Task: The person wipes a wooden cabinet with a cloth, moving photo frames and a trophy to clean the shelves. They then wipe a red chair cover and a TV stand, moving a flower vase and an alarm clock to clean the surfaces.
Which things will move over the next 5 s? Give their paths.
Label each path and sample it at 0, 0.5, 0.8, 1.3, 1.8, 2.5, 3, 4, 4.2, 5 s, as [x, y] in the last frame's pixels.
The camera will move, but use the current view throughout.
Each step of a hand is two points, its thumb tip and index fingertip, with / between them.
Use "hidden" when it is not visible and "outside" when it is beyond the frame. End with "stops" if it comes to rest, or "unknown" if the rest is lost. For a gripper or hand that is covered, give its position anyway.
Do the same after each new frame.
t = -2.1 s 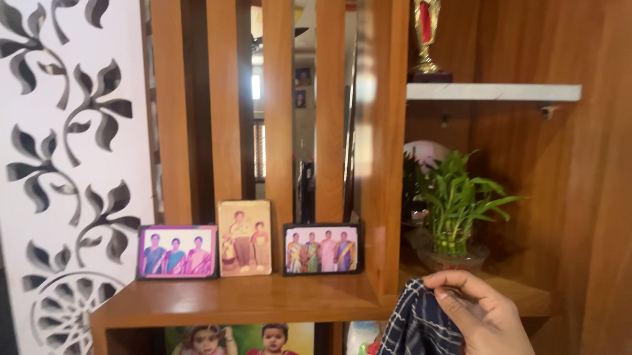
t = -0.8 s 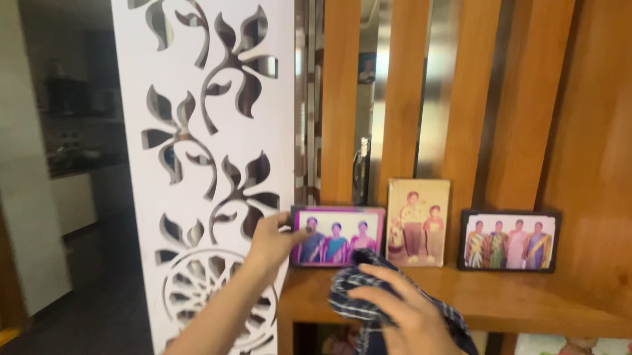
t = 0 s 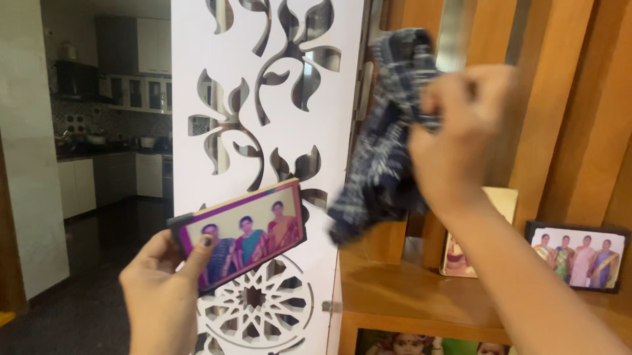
dark blue checked cloth: [387, 138] [341, 249] [345, 250] [367, 306] [409, 319] [539, 349] [566, 354] outside [628, 349] [606, 306]
purple-bordered photo frame of three women: [242, 237] [252, 263] [266, 267] [268, 257] [301, 238] [382, 250] [394, 244] [403, 242] stops
sepia photo of two children: [479, 235] [479, 235] [479, 235] [479, 235] [479, 235] [479, 235] [479, 235] [486, 233] [501, 187] [493, 148]
left hand: [207, 239]/[205, 234] [216, 263]/[216, 261] [231, 269]/[228, 264] [231, 258]/[229, 246] [268, 237]/[262, 226] [359, 235]/[355, 228] [371, 231]/[362, 225] [496, 190]/[495, 180] [501, 143]/[503, 138] [485, 105]/[481, 96]
right hand: [422, 124]/[427, 110] [349, 215]/[353, 202] [346, 225]/[346, 217] [371, 272]/[357, 265] [402, 291]/[361, 270] [538, 318]/[494, 294] [571, 319]/[526, 292] outside/[589, 296] outside/[590, 274] outside/[610, 235]

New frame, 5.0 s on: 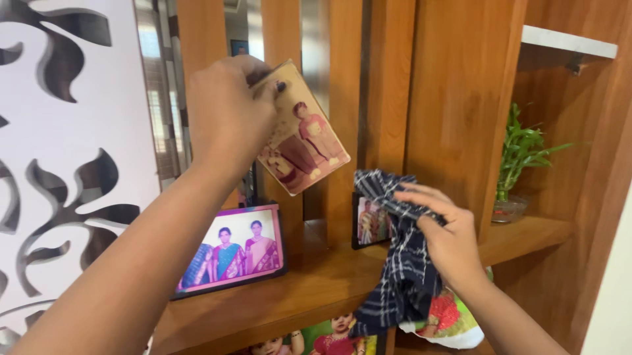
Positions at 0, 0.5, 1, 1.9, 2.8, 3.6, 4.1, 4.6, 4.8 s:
dark blue checked cloth: [403, 258] [319, 243] [320, 256] [459, 307] [448, 303] [451, 291] [394, 320] outside outside
sepia photo of two children: [296, 130] [244, 143] [251, 166] [321, 202] [317, 216] stops
black photo frame of four women: [373, 221] [373, 221] [373, 221] [373, 221] [392, 214] stops
left hand: [274, 83]/[269, 74] [211, 93]/[204, 79] [230, 120]/[225, 106] [319, 155]/[318, 153] [364, 199]/[366, 197] [367, 207]/[369, 205] [263, 283]/[266, 236] outside outside
right hand: [423, 222]/[399, 197] [306, 189]/[307, 161] [249, 149]/[221, 139] [441, 274]/[407, 259] [431, 253]/[411, 241] [437, 252]/[431, 245] [405, 294]/[394, 248] outside outside

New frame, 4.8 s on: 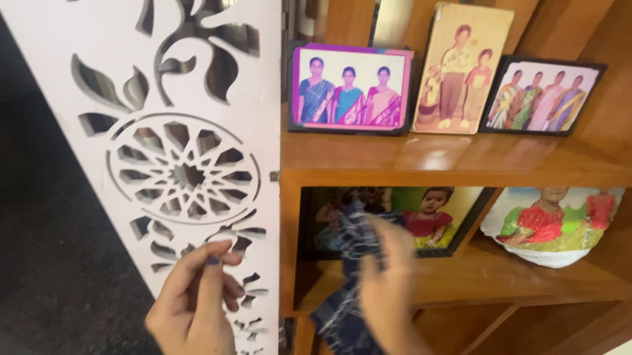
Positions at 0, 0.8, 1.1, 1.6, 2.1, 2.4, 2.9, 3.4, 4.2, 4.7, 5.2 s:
dark blue checked cloth: [351, 276] [456, 288] [492, 285] [537, 297] [533, 287] [545, 294] [568, 273] [613, 295] [612, 291] outside [608, 339]
sequined photo cushion: [548, 225] [548, 225] [548, 225] [548, 225] [577, 218] outside outside outside outside outside [571, 214]
left hand: [211, 262]/[223, 245] [318, 272]/[328, 264] [347, 275]/[357, 268] [483, 296]/[489, 287] [550, 217]/[541, 215] [565, 179]/[574, 181] [568, 180]/[575, 182] [575, 176]/[585, 184] [597, 164]/[595, 155] [598, 167]/[598, 163] [561, 237]/[515, 219]
right hand: [361, 260]/[363, 223] [446, 295]/[439, 269] [459, 286]/[462, 264] [526, 276]/[520, 261] [502, 274]/[495, 256] [570, 222]/[567, 208] [553, 215]/[545, 204] [589, 270]/[579, 260] [590, 267]/[586, 254] [625, 295]/[620, 272] outside/[621, 308]

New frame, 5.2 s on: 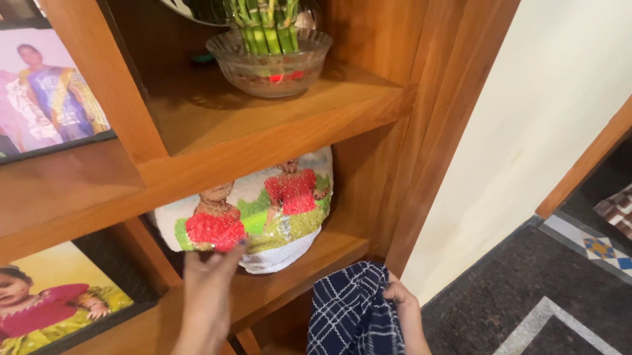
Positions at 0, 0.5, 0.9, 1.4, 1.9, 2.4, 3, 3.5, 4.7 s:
dark blue checked cloth: [354, 311] [280, 276] [284, 249] [376, 191] [408, 174] [422, 185] [433, 191] [426, 169] [339, 149]
sequined photo cushion: [252, 212] [259, 203] [255, 204] [58, 177] stops
lucky bamboo in a glass bowl: [270, 47] [270, 47] [270, 47] [270, 47] outside outside outside outside outside
left hand: [241, 248]/[209, 235] [258, 230]/[234, 219] [248, 256]/[239, 243] [282, 170]/[265, 91] [277, 81]/[243, 68] [268, 76]/[238, 61] [265, 76]/[234, 56] [265, 54]/[234, 45] outside
right hand: [377, 291]/[365, 269] [270, 256]/[283, 223] [281, 240]/[286, 226] [390, 206]/[404, 201] [426, 185]/[444, 181] [447, 194]/[463, 187] [463, 202]/[478, 193] [475, 112]/[495, 110] [260, 128]/[250, 115]

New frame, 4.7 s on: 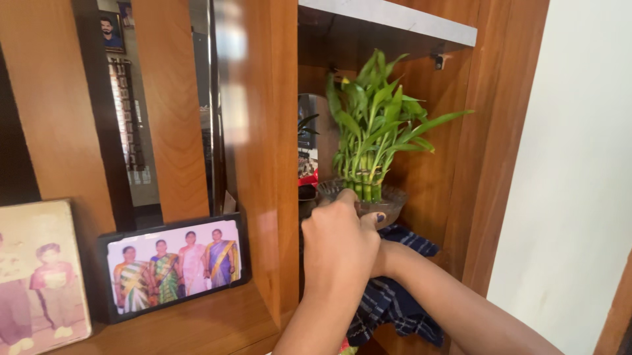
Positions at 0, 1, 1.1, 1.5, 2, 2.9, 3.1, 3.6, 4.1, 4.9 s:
dark blue checked cloth: [395, 291] [400, 273] [398, 287] outside outside [552, 253] outside [441, 21] [406, 37] outside
lucky bamboo in a glass bowl: [365, 163] [366, 180] [362, 185] [360, 196] [358, 200] [360, 147] [360, 147] [360, 147] hidden hidden
left hand: [372, 216]/[353, 212] [372, 228]/[353, 225] [371, 234]/[352, 230] [369, 246]/[352, 240] [369, 253]/[347, 249] [377, 203]/[378, 167] [363, 85]/[374, 69] outside outside outside
right hand: [333, 270]/[324, 259] [384, 342]/[358, 332] outside outside outside [556, 219]/[537, 197] outside outside [379, 35]/[362, 38] outside

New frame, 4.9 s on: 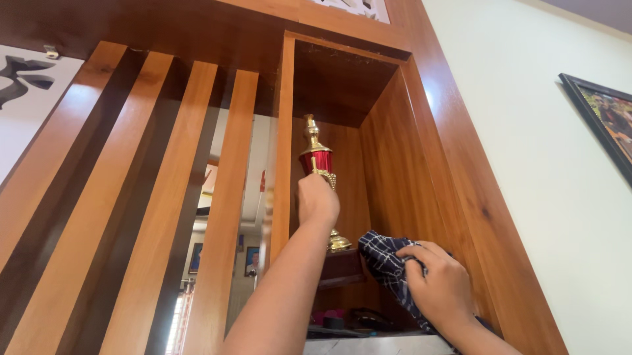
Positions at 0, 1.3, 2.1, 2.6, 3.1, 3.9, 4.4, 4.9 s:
dark blue checked cloth: [397, 271] [421, 326] [431, 329] [433, 316] [483, 283] [473, 297] stops
red and gold trophy: [324, 197] [325, 192] [329, 201] [330, 205] [339, 222] [348, 239] [352, 237] [357, 235]
left hand: [320, 190]/[327, 191] [319, 184]/[325, 185] [328, 190]/[328, 189] [326, 194]/[327, 193] [329, 212]/[329, 212] [346, 233]/[320, 235] [368, 306]/[367, 293] [356, 304]/[351, 295]
right hand: [413, 261]/[404, 257] [329, 331]/[311, 334] [388, 321]/[364, 321] [428, 273]/[415, 273] [505, 242]/[484, 233] [494, 252]/[474, 243] stops

